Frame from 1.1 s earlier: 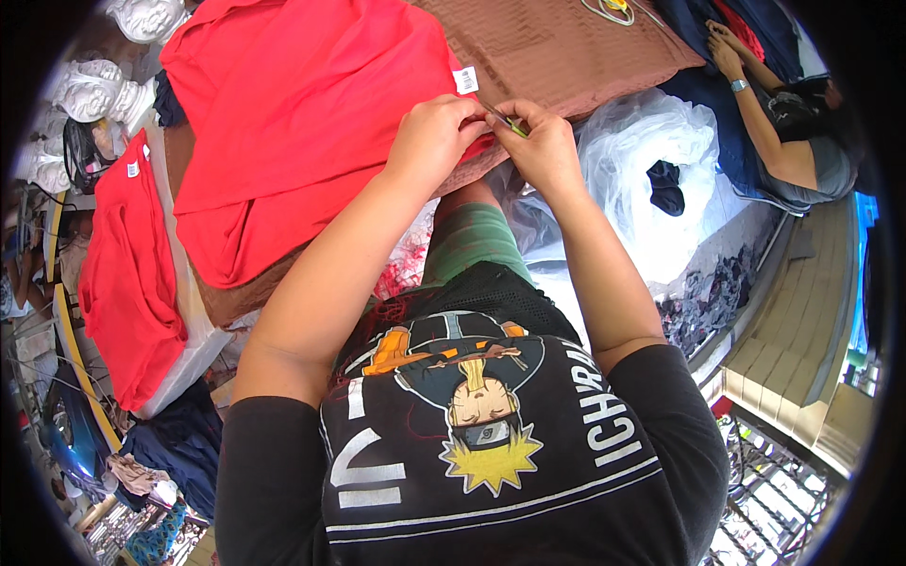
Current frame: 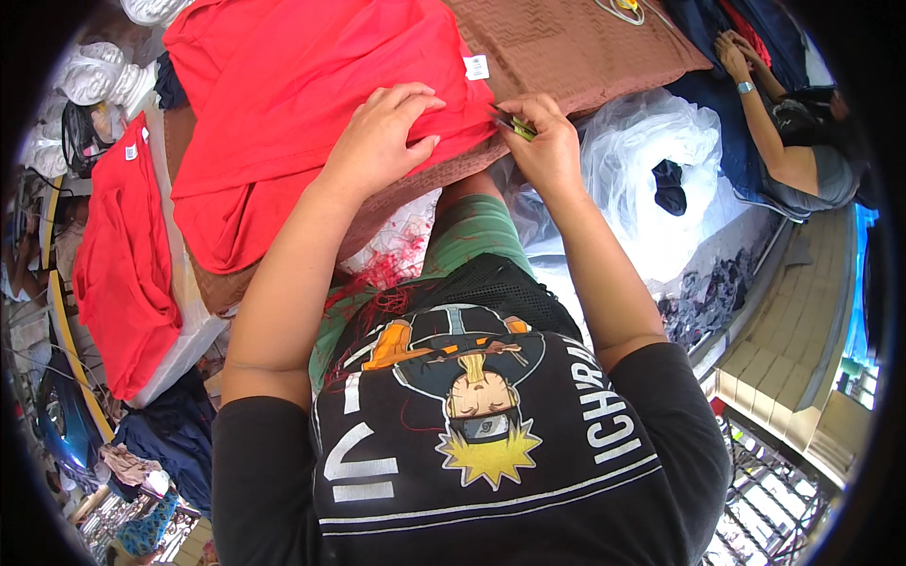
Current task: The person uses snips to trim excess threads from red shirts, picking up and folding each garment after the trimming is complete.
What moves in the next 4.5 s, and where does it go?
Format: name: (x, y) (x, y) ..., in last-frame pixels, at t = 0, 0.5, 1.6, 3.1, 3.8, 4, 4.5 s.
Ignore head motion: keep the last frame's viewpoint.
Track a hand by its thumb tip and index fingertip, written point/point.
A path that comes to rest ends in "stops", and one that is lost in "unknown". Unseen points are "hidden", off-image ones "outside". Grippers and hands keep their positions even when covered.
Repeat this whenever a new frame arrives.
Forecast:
thread snips with yellow-green handle: (517, 126) (527, 116) (535, 126) (519, 110) (529, 127) (510, 134) (508, 136)
left hand: (434, 122)/(434, 107) (435, 95)/(438, 79) (462, 95)/(468, 99) (469, 112)/(466, 108) (449, 132)/(447, 142) (458, 127)/(462, 119) (460, 133)/(459, 123)
right hand: (497, 123)/(503, 99) (494, 114)/(489, 122) (508, 122)/(519, 106) (499, 115)/(509, 102) (499, 134)/(514, 114) (483, 140)/(493, 133) (482, 138)/(489, 130)

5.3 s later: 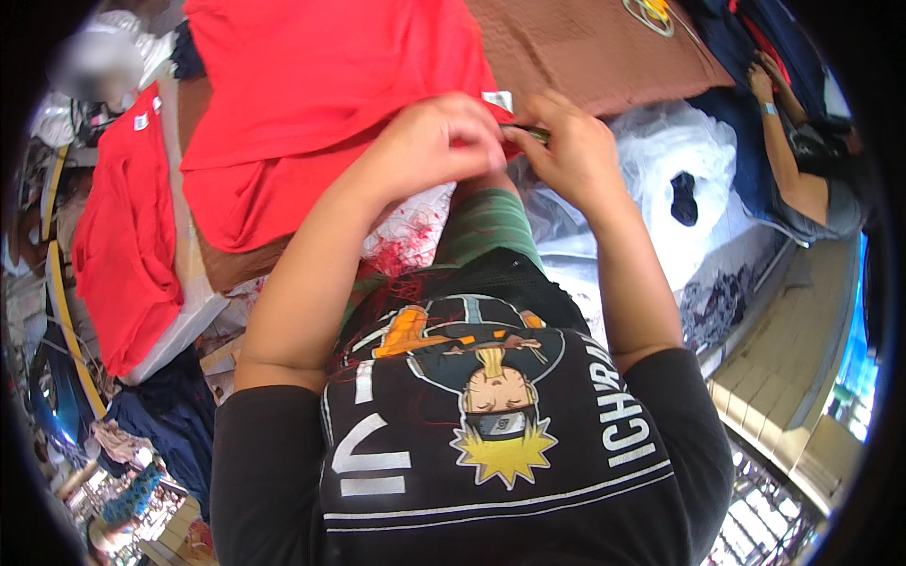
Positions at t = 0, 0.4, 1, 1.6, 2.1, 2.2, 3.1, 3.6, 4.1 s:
red shirt: (337, 79) (349, 73) (336, 93) (321, 88) (327, 96) (334, 94) (332, 95) (348, 99) (383, 78)
thread snips with yellow-green handle: (534, 133) (517, 131) (550, 144) (490, 157) (486, 124) (487, 123) (453, 133) outside (702, 13)
left hand: (489, 156)/(493, 155) (350, 91)/(338, 82) (247, 339)/(250, 326) (260, 187)/(253, 183) (308, 496)/(307, 505) (297, 483)/(295, 492) (227, 367)/(221, 357) (192, 300)/(180, 308) (253, 214)/(249, 175)
right hand: (510, 140)/(526, 123) (495, 136)/(498, 115) (529, 159)/(522, 142) (481, 161)/(470, 131) (473, 126)/(461, 103) (474, 127)/(459, 102) (443, 139)/(436, 113) outside outside

